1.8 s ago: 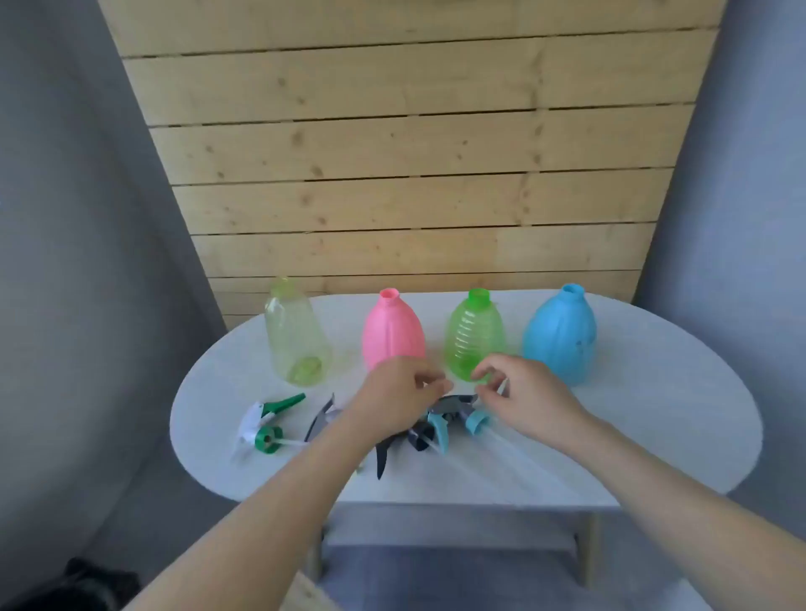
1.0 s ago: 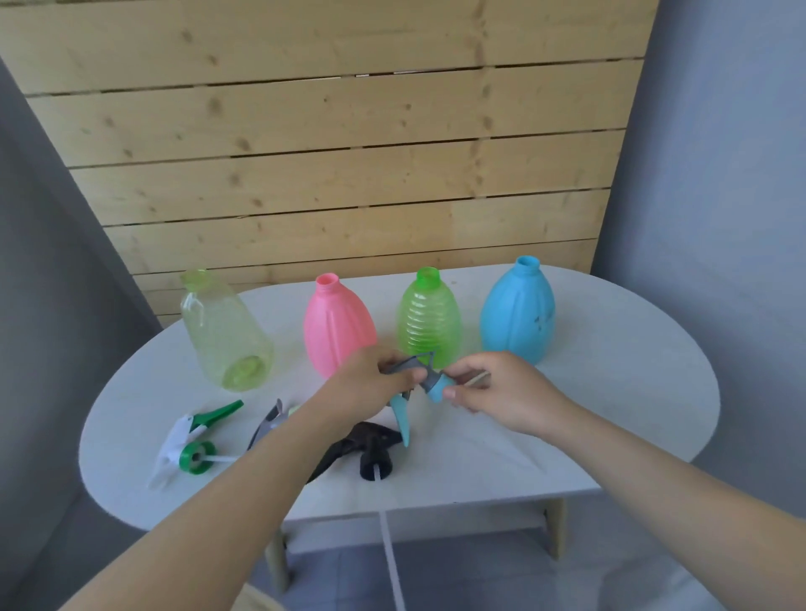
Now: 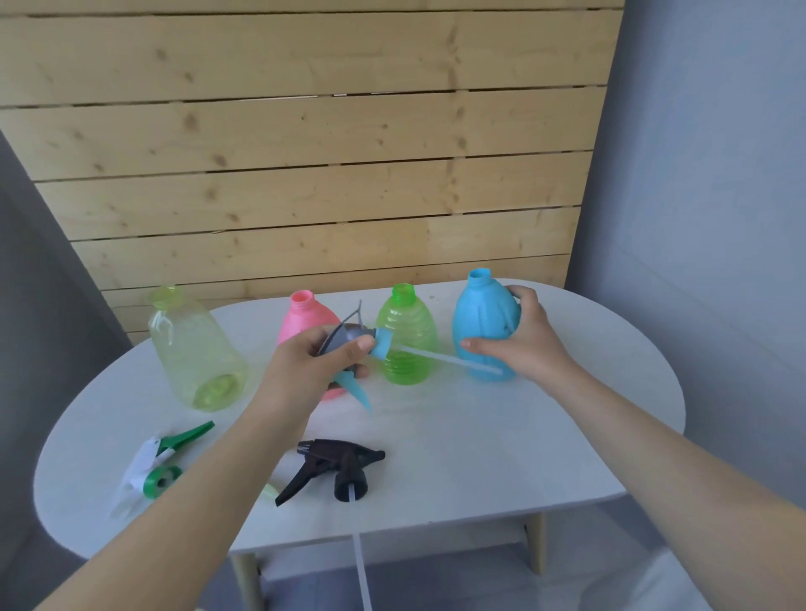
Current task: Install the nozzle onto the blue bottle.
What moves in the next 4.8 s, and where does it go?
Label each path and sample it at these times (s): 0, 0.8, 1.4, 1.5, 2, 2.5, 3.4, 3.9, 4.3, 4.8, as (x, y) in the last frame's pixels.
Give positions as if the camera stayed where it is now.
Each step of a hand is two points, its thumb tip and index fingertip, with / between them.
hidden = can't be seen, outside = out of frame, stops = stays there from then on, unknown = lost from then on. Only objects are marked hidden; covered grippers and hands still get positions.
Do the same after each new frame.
blue bottle: (485, 322) (498, 343) (442, 378) (446, 388) (448, 390) (435, 370) (415, 373) (421, 362) (426, 361) (432, 367)
blue and gray spray nozzle: (351, 345) (309, 341) (356, 375) (353, 379) (331, 394) (323, 394) (308, 388) (311, 390) (314, 387) (317, 386)
left hand: (370, 340)/(369, 337) (325, 332)/(328, 332) (397, 375)/(386, 359) (400, 386)/(386, 363) (378, 385)/(374, 380) (367, 388)/(362, 366) (354, 377)/(343, 368) (357, 377)/(349, 371) stops
right hand: (463, 340)/(500, 288) (495, 387)/(488, 302) (448, 424)/(429, 334) (446, 435)/(427, 348) (457, 370)/(436, 328) (467, 324)/(441, 325) (455, 366)/(450, 311) (449, 370)/(440, 318) (457, 354)/(445, 318) (458, 341)/(444, 338)

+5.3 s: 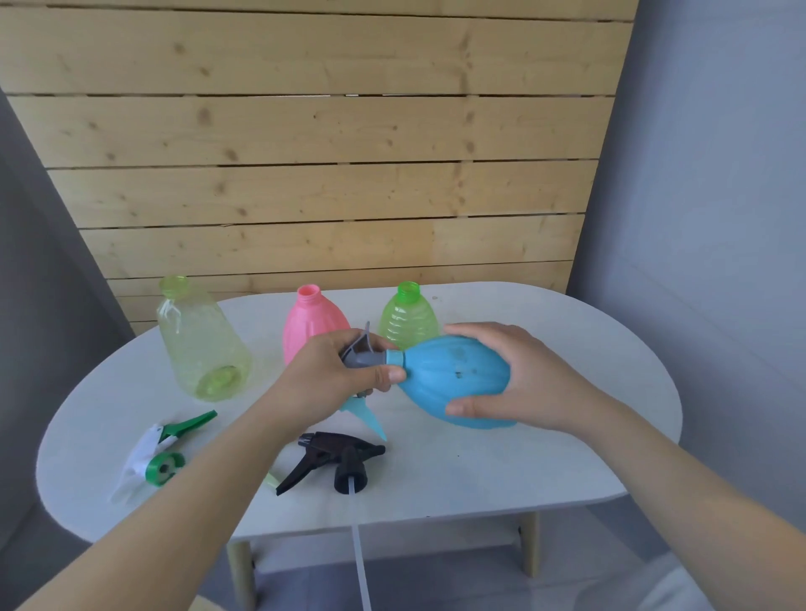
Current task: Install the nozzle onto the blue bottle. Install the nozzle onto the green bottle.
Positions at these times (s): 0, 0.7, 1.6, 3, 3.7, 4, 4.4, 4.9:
blue bottle: (458, 378) (510, 327) (484, 295) (475, 291) stops
green ribbed bottle: (408, 316) (408, 316) (408, 316) (408, 316) (397, 334) (399, 331) (459, 358) (463, 362)
blue and gray spray nozzle: (360, 364) (499, 248) (480, 227) stops
black spray nozzle: (338, 455) (338, 455) (338, 455) (347, 453) (303, 389) (292, 390) (273, 377) (289, 372)
left hand: (403, 372)/(395, 354) (394, 339)/(400, 345) (410, 345)/(423, 356) (359, 475)/(372, 432) (337, 391)/(318, 393) (328, 389)/(308, 368) (308, 360)/(284, 342) (321, 355)/(297, 336)
right hand: (443, 410)/(440, 326) (489, 319)/(526, 290) (467, 309)/(509, 275) (415, 424)/(421, 412) (389, 350)/(414, 306) (396, 355)/(415, 294) (479, 400)/(460, 321) (475, 405)/(457, 323)

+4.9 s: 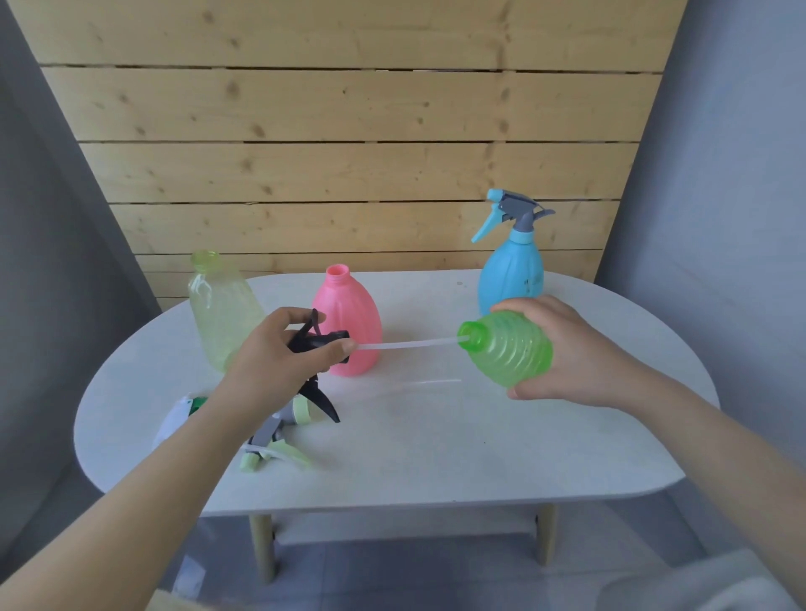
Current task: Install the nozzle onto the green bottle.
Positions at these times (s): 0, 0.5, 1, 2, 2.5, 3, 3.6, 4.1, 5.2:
green ribbed bottle: (509, 348) (451, 369) (471, 388) (444, 343) (452, 356) (451, 347) (456, 368) (474, 295) (416, 288)
black spray nozzle: (316, 353) (363, 369) (356, 386) (334, 378) (338, 379) (337, 376) (352, 365) (434, 206) (408, 221)
left hand: (349, 337)/(325, 317) (406, 380)/(386, 358) (408, 386)/(399, 363) (385, 365)/(370, 347) (386, 371)/(373, 355) (385, 358)/(369, 354) (401, 369)/(391, 345) (375, 305)/(373, 308) (368, 340)/(383, 347)
right hand: (505, 394)/(489, 309) (451, 423)/(447, 331) (459, 370)/(445, 331) (475, 353)/(464, 296) (475, 328)/(459, 330) (474, 363)/(459, 304) (464, 416)/(449, 316) (459, 310)/(489, 276) (399, 306)/(440, 270)

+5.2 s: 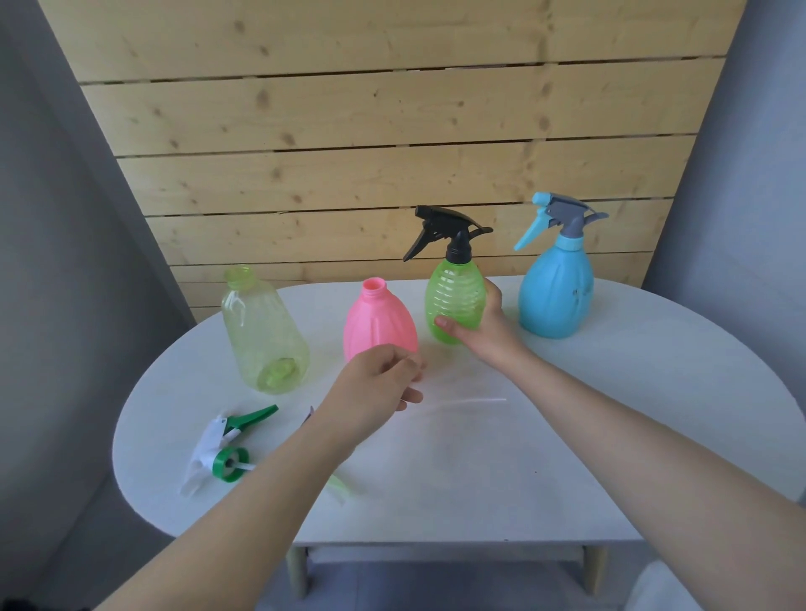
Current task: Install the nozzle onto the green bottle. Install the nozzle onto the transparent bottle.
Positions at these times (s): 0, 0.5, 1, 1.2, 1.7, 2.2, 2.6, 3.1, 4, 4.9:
pink bottle: (379, 321) (379, 321) (379, 321) (379, 321) (379, 321) (379, 321) (373, 340) (505, 339) (396, 335) (378, 323)
pale green and gray spray nozzle: (334, 480) (334, 480) (334, 480) (305, 473) (341, 400) (255, 411) (216, 421) (232, 419) (179, 451) (124, 461)
left hand: (407, 358)/(422, 365) (369, 377)/(377, 385) (347, 432)/(332, 402) (356, 443)/(344, 417) (390, 395)/(376, 349) (318, 382)/(312, 377) (287, 395)/(284, 390) (299, 384)/(295, 375) (271, 406)/(263, 416) (236, 412)/(223, 414)
right hand: (435, 318)/(478, 279) (465, 339)/(489, 309) (418, 393)/(425, 380) (418, 399)/(419, 396) (439, 376)/(435, 379) (394, 358)/(412, 327) (356, 351)/(388, 298) (492, 364)/(481, 283) (379, 346)/(401, 280) (248, 349)/(301, 279)

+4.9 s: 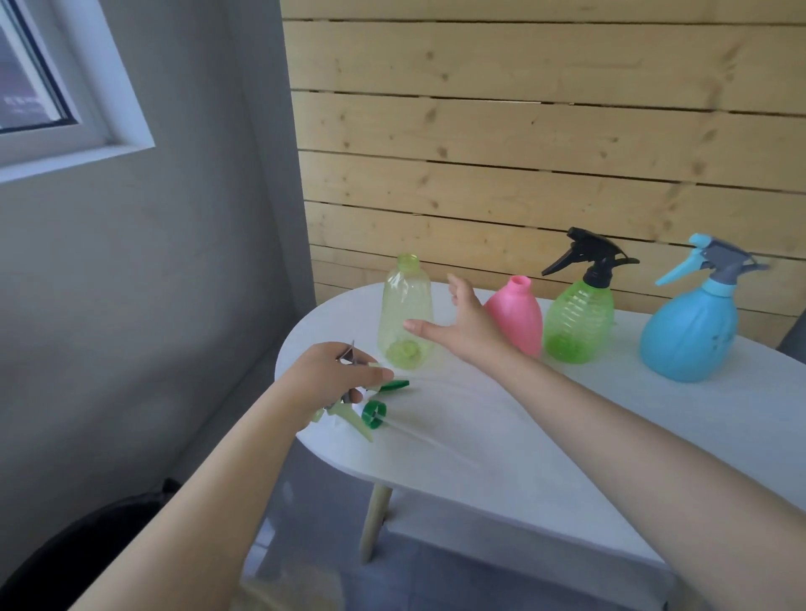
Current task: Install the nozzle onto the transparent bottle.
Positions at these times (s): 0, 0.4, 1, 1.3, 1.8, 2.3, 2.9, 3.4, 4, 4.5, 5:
transparent yellowish bottle: (407, 314) (412, 299) (637, 383) (663, 379) (649, 375) (594, 393) (648, 448) (664, 488) (597, 386) (592, 376) (590, 391)
pale green and gray spray nozzle: (349, 380) (350, 383) (380, 353) (398, 347) (400, 345) (464, 366) (516, 381) (517, 413) (472, 371) (467, 365) (465, 374)
left hand: (391, 371)/(374, 372) (391, 375)/(373, 376) (419, 346)/(407, 340) (441, 335)/(428, 333) (446, 335)/(432, 333) (509, 372)/(491, 357) (565, 397)/(551, 370) (565, 447)/(560, 414) (529, 388)/(506, 361) (525, 380)/(504, 359) (513, 387)/(495, 367)
right hand: (404, 323)/(447, 274) (390, 316)/(418, 273) (618, 414)/(628, 336) (656, 417)/(667, 337) (645, 416)/(651, 339) (605, 430)/(592, 343) (631, 449)/(600, 384) (652, 464)/(599, 442) (667, 360)/(621, 358) (652, 366)/(618, 344) (664, 364)/(610, 368)

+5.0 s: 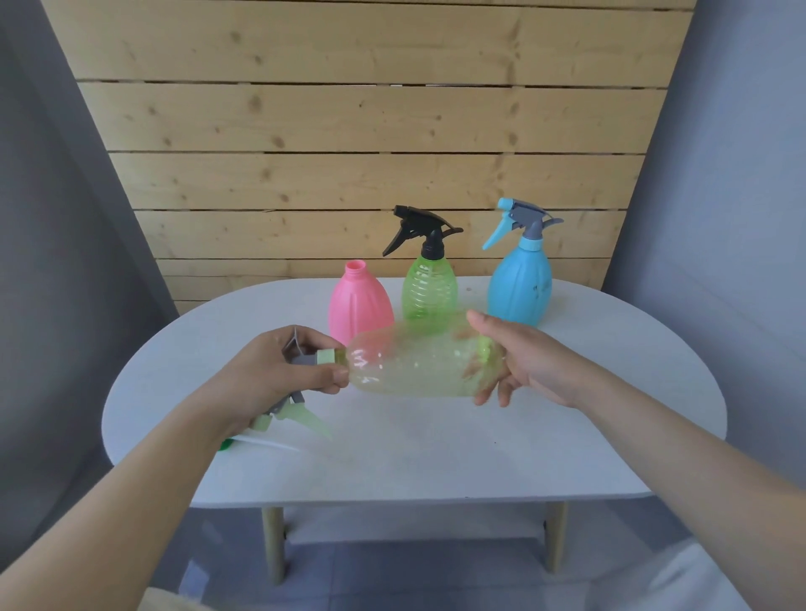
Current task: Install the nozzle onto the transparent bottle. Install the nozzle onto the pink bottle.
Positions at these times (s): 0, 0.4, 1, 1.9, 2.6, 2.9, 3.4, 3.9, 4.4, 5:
pink bottle: (360, 301) (360, 301) (360, 301) (360, 301) (360, 301) (360, 301) (360, 301) (360, 301) (347, 308) (343, 317)
transparent yellowish bottle: (423, 359) (423, 361) (417, 347) (424, 358) (421, 352) (407, 300) (285, 280) (263, 304) (262, 297) (265, 294)
pale green and gray spray nozzle: (297, 370) (298, 370) (288, 361) (299, 369) (294, 353) (302, 218) (197, 174) (238, 214) (226, 214) (232, 210)
left hand: (344, 373)/(333, 356) (348, 375)/(336, 351) (346, 364)/(334, 347) (356, 375)/(336, 355) (345, 353)/(342, 326) (281, 268)/(307, 274) (308, 285)/(283, 272) (282, 313)/(237, 280) (279, 309)/(234, 277) (269, 331)/(229, 317)
right hand: (467, 321)/(446, 333) (463, 319)/(442, 338) (453, 352)/(444, 303) (452, 339)/(442, 331) (451, 325)/(434, 328) (446, 296)/(415, 297) (325, 307)/(332, 289) (350, 331)/(360, 302) (337, 338)/(385, 283) (337, 350)/(368, 287)

